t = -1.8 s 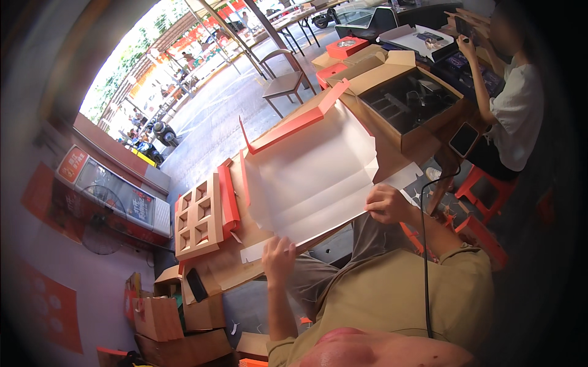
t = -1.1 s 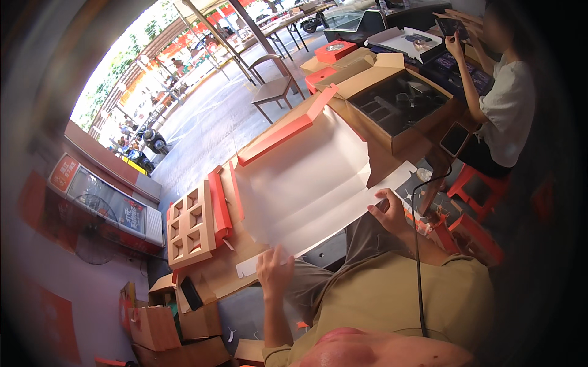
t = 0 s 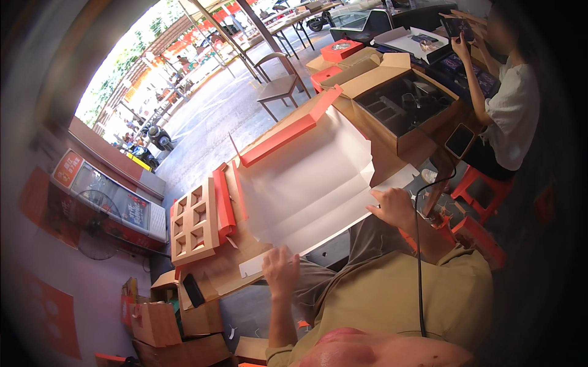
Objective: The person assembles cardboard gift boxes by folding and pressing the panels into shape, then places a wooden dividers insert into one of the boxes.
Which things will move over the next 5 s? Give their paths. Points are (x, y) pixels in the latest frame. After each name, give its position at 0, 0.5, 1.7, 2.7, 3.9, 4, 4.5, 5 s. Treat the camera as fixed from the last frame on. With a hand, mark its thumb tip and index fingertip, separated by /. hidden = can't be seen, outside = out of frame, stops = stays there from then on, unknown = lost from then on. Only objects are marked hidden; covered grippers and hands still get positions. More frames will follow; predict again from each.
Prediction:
left hand: (297, 255)/(286, 248) (305, 259)/(290, 249) (318, 256)/(298, 231) (318, 254)/(297, 233) (308, 252)/(290, 232) (295, 245)/(280, 227) (248, 223)/(240, 219) (210, 225)/(223, 216)
right hand: (369, 210)/(373, 194) (355, 238)/(342, 203) (353, 237)/(339, 202) (352, 235)/(341, 202) (351, 236)/(337, 204) (350, 237)/(337, 204) (349, 238)/(337, 204) (352, 242)/(340, 205)

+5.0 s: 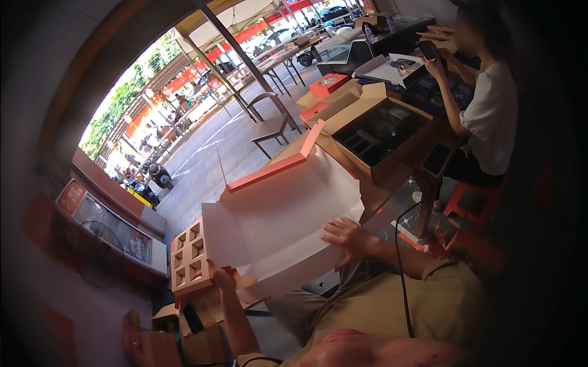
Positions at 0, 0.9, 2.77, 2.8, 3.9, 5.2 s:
red and white unfolded gift box: (285, 220) (284, 238) (283, 236) (283, 235) stops
left hand: (206, 259)/(218, 251) (221, 292)/(232, 275) (239, 283)/(238, 278) (239, 283)/(238, 277) (238, 282)/(240, 276) (236, 280)/(243, 275)
right hand: (337, 269)/(322, 236) (354, 277)/(328, 258) stops

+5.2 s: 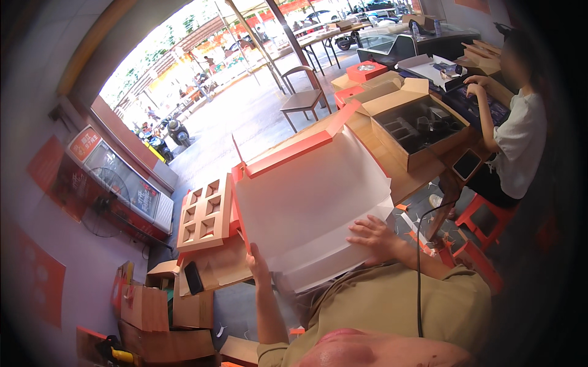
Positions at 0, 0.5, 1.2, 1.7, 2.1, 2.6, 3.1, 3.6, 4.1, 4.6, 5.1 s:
red and white unfolded gift box: (312, 204) (307, 206) (305, 204) (308, 204) (305, 207) (308, 202) (309, 205) (308, 195) (319, 188) (317, 184) (236, 175)
left hand: (250, 244)/(256, 241) (237, 251)/(243, 241) (243, 248)/(250, 241) (251, 244)/(256, 242) (242, 246)/(255, 241) (248, 242)/(257, 233) (252, 238)/(261, 232) (249, 225)/(252, 220) (253, 219)/(251, 221) (238, 213)/(248, 211) (158, 193)/(168, 192)
right hand: (366, 263)/(348, 240) (365, 262)/(348, 239) (364, 263)/(347, 240) (363, 263)/(348, 239) (366, 261)/(351, 240) (370, 259)/(357, 238) (371, 258)/(357, 239) (369, 255)/(361, 237) (361, 248)/(354, 214) (354, 262)/(343, 224) (358, 250)/(349, 216)

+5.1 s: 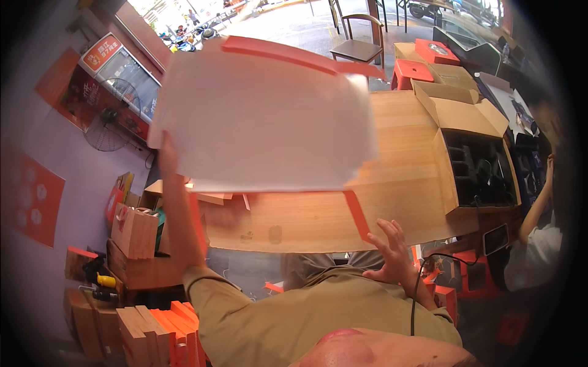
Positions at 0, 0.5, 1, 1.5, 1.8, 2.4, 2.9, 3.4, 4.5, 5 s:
red and white unfolded gift box: (266, 124) (76, 126) (214, 147) (229, 150) (234, 150) (239, 149) (252, 152) (252, 152) (214, 157) (226, 154)
left hand: (169, 126)/(182, 124) (54, 147)/(56, 149) (236, 158)/(235, 139) (254, 173)/(253, 155) (267, 180)/(254, 159) (261, 173)/(243, 155) (300, 184)/(301, 165) (332, 189)/(335, 172) (199, 215)/(198, 211) (194, 215)/(199, 204)
right hand: (361, 272)/(371, 235) (345, 262)/(348, 231) (344, 261)/(346, 232) (342, 261)/(346, 236) (341, 263)/(345, 237) (336, 258)/(341, 238) (363, 274)/(366, 264) (397, 300)/(403, 290) (221, 176)/(215, 156) (237, 175)/(239, 153)

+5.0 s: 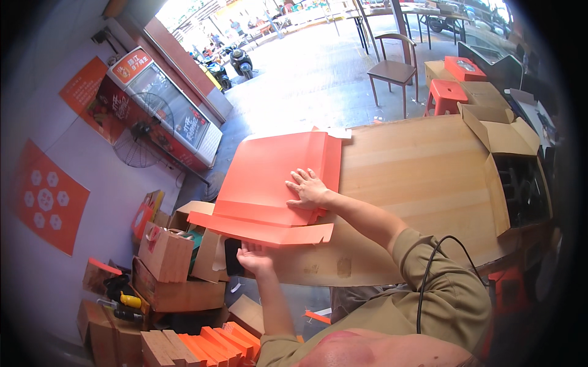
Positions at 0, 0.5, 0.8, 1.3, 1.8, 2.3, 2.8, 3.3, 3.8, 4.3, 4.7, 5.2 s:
red and white unfolded gift box: (274, 182) (273, 182) (272, 183) (270, 183) (272, 182) (274, 181) (274, 184) (275, 185) (272, 173) (324, 131) (434, 112) (497, 143)
left hand: (238, 247)/(243, 235) (250, 229)/(251, 222) unknown

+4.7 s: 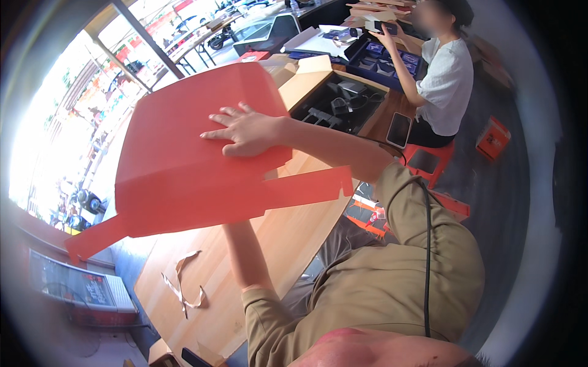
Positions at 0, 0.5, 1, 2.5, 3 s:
red and white unfolded gift box: (198, 151) (278, 107) (302, 103) (312, 112) (305, 106)
white paper strip scraps: (184, 283) (184, 283) (184, 283) (217, 264) (222, 251)
right hand: (228, 149)/(205, 134) (319, 104)/(289, 99) (291, 96)/(317, 92) (314, 118)/(309, 101) (312, 87)/(312, 66)

